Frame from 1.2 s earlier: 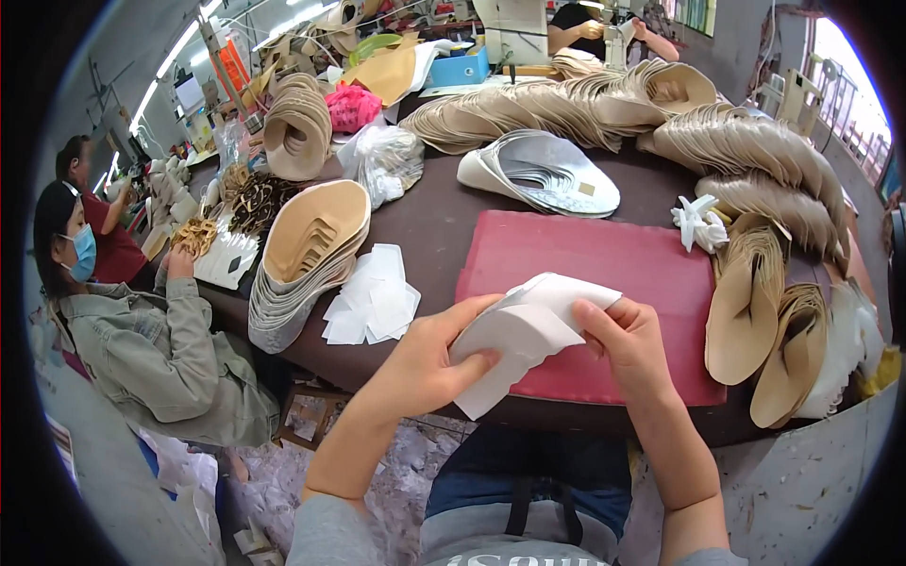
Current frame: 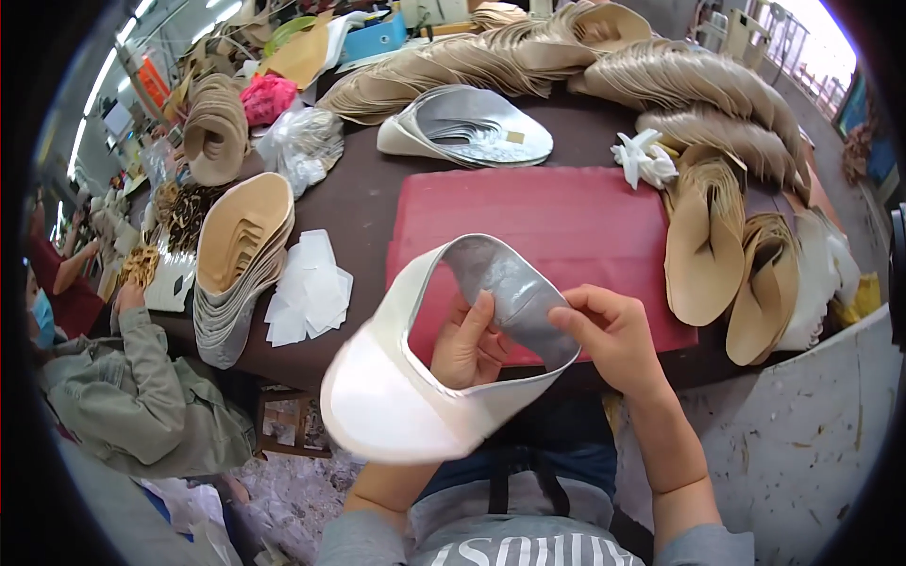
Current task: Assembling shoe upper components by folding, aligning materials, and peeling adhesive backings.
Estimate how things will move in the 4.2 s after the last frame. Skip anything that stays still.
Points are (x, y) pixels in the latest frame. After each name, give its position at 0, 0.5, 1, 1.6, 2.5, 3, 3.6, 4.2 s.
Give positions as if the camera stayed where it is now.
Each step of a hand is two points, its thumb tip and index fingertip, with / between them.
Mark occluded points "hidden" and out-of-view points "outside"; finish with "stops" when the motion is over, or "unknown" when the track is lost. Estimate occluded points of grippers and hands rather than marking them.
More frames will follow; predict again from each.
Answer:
white shoe upper with silver lining: (439, 361) (468, 369) (463, 358) (438, 307) (415, 275) (477, 247) (489, 228) (535, 254)
left hand: (483, 310)/(493, 285) (502, 302)/(497, 268) (492, 292)/(492, 263) (463, 239)/(465, 214) (414, 347)/(423, 309) (448, 256)/(461, 220) (454, 220)/(479, 197) (506, 241)/(533, 222)
right hand: (558, 314)/(550, 301) (556, 291)/(546, 294) (549, 275)/(541, 290) (544, 204)/(524, 227) (636, 187)/(639, 183) (635, 131)/(632, 117) (556, 220)/(539, 183) (556, 238)/(559, 218)

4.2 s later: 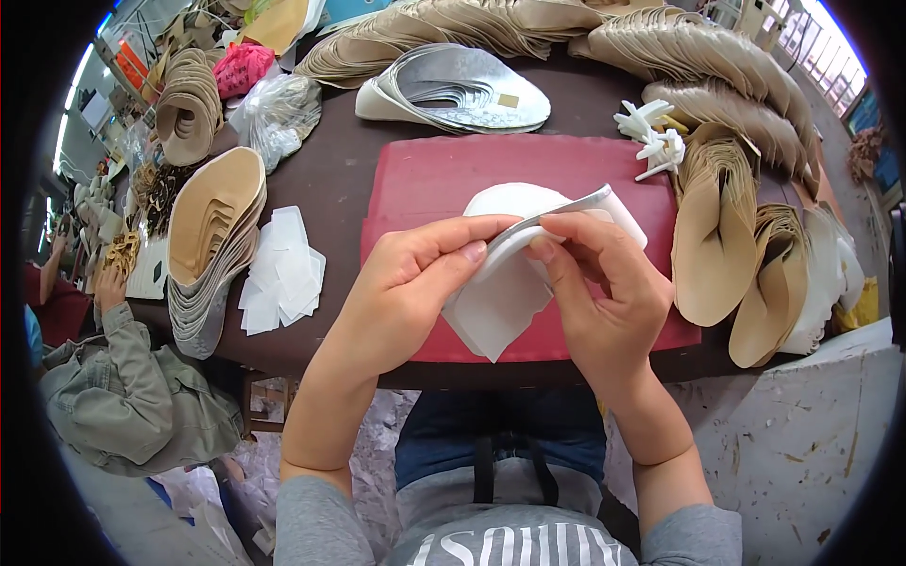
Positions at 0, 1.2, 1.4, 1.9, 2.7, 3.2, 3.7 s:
white shoe upper with silver lining: (512, 272) (530, 277) (532, 275) (519, 266) (366, 364) (484, 280) (506, 287)
white foam strip: (512, 243) (539, 245) (528, 253) (538, 244) (396, 375) hidden hidden
left hand: (474, 256)/(513, 226) (508, 277)/(507, 245) (499, 293)/(498, 253) (455, 294)/(441, 254) (369, 392)/(475, 340) (373, 181)/(380, 124) (424, 246)/(393, 189)
right hand: (542, 250)/(547, 226) (576, 234)/(589, 203) (570, 263)/(576, 231) (565, 268)/(572, 248) (568, 246)/(551, 230) (591, 335)/(602, 319) (599, 276)/(605, 262)

